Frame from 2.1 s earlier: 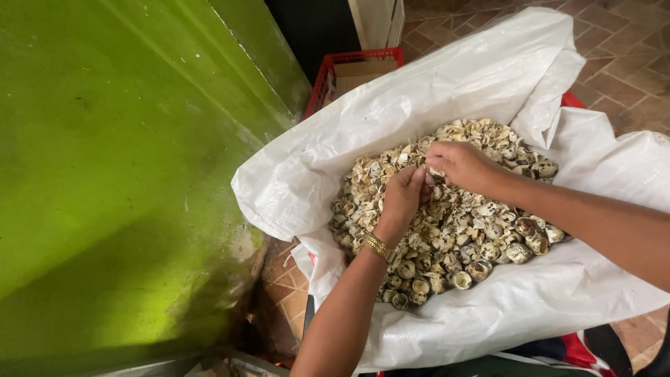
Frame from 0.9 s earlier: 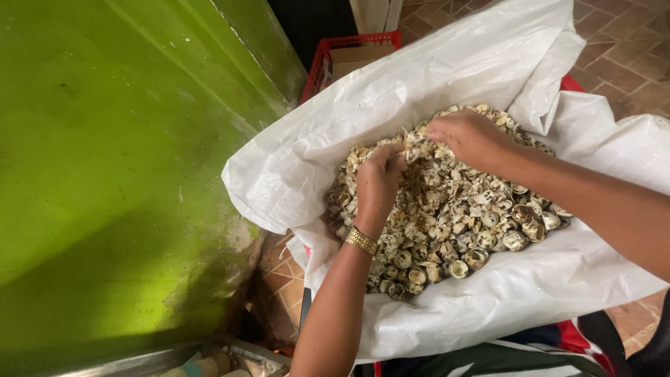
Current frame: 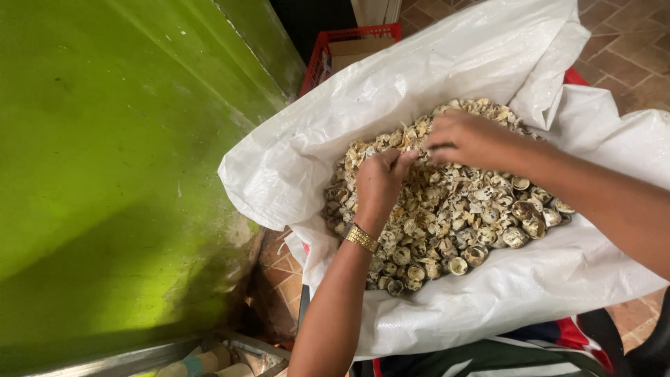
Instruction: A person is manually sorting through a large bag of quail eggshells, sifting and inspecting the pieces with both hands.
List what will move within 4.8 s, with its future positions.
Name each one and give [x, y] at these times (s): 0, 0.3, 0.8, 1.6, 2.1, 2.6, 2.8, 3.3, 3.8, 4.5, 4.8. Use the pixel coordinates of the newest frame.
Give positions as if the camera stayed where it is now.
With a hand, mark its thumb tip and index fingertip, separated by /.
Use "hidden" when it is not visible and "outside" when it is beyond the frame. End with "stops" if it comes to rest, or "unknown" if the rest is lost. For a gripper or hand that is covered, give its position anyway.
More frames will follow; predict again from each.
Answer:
bunch of quail eggshell pieces: hidden hidden hidden [422, 159] [446, 139] [419, 161] [420, 153] [419, 153] [423, 163] [424, 155] [423, 155]
left hand: [415, 155]/[406, 171] [446, 200]/[432, 178] [411, 170]/[401, 167] [431, 185]/[410, 173] [414, 174]/[409, 168] [402, 157]/[411, 164] [424, 158]/[407, 159] [409, 153]/[421, 166] [412, 148]/[425, 165] [434, 146]/[437, 171] [410, 150]/[419, 155]
right hand: [435, 155]/[423, 148] [450, 135]/[435, 139] [444, 133]/[450, 121] [448, 185]/[430, 176] [431, 143]/[439, 144] [424, 168]/[407, 151] [425, 150]/[420, 147] [416, 166]/[410, 149] [419, 166]/[414, 154] [425, 148]/[426, 154] [413, 171]/[405, 144]

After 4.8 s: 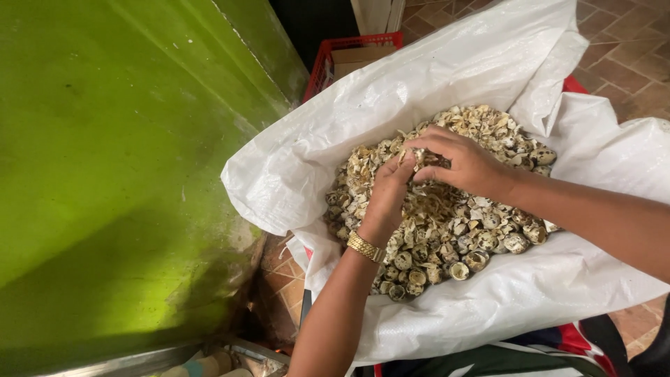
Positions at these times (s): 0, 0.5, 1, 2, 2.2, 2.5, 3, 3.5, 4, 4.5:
bunch of quail eggshell pieces: [422, 158] [421, 156] [422, 159] [394, 155] hidden hidden hidden hidden hidden hidden
bunch of quail eggshell pieces: hidden hidden hidden hidden hidden hidden [494, 205] [403, 146] [416, 152] [411, 144]
left hand: [409, 154]/[419, 159] [412, 150]/[426, 159] [434, 169]/[423, 149] [411, 138]/[392, 145] [405, 168]/[396, 149] [400, 163]/[390, 157] [452, 183]/[451, 181] [421, 150]/[402, 141] [430, 159]/[413, 149] [408, 147]/[406, 149]
right hand: [412, 174]/[404, 148] [422, 154]/[426, 159] [435, 143]/[430, 136] [430, 133]/[425, 123] [439, 138]/[430, 131] [434, 151]/[443, 149] [509, 226]/[484, 199] [411, 145]/[406, 137] [417, 146]/[421, 147] [411, 158]/[408, 142]

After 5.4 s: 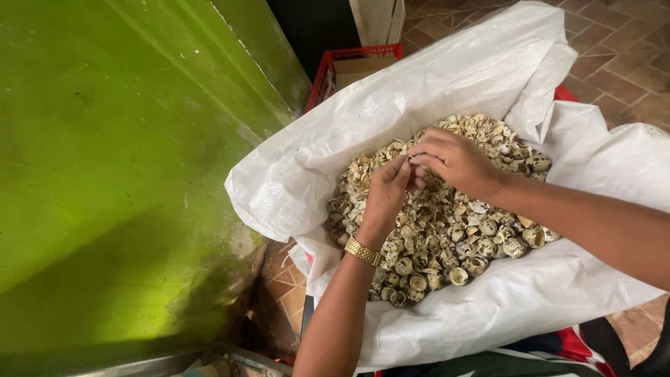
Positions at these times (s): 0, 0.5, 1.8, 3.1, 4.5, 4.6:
left hand: [408, 163]/[422, 169] [409, 163]/[422, 172] [405, 166]/[411, 162] [383, 154]/[399, 172] [383, 156]/[388, 160] [383, 155]/[391, 166]
right hand: [414, 160]/[409, 154] [415, 153]/[425, 164] [423, 150]/[417, 151] [427, 152]/[430, 152] [414, 169]/[436, 173] [414, 181]/[417, 176]

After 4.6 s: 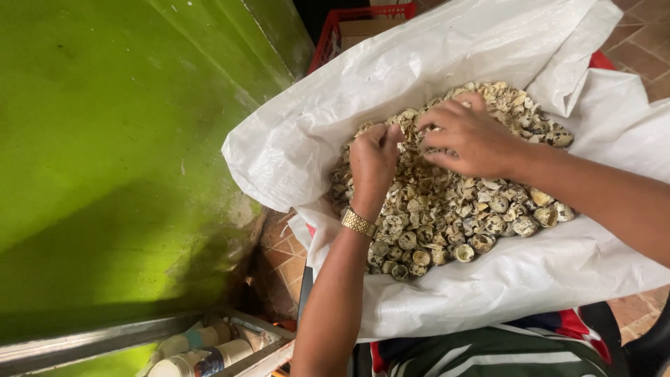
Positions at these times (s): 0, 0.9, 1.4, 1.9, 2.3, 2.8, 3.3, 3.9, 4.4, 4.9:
bunch of quail eggshell pieces: hidden hidden [433, 155] [422, 143] [427, 141] [425, 143] [427, 140] [422, 134] [429, 141] [423, 137]
left hand: [393, 126]/[400, 138] [408, 139]/[398, 133] [419, 199]/[411, 199] [408, 137]/[421, 141] [421, 142]/[425, 142] [415, 139]/[421, 145] [434, 144]/[427, 150] [417, 138]/[427, 155] [417, 135]/[429, 158] [415, 136]/[421, 152]
right hand: [425, 155]/[428, 150] [416, 217]/[413, 216] [441, 160]/[427, 154] [419, 152]/[417, 134] [426, 144]/[424, 142] [420, 148]/[415, 140] [430, 129]/[426, 134] [423, 135]/[425, 138] [428, 128]/[433, 143] [430, 134]/[440, 147]

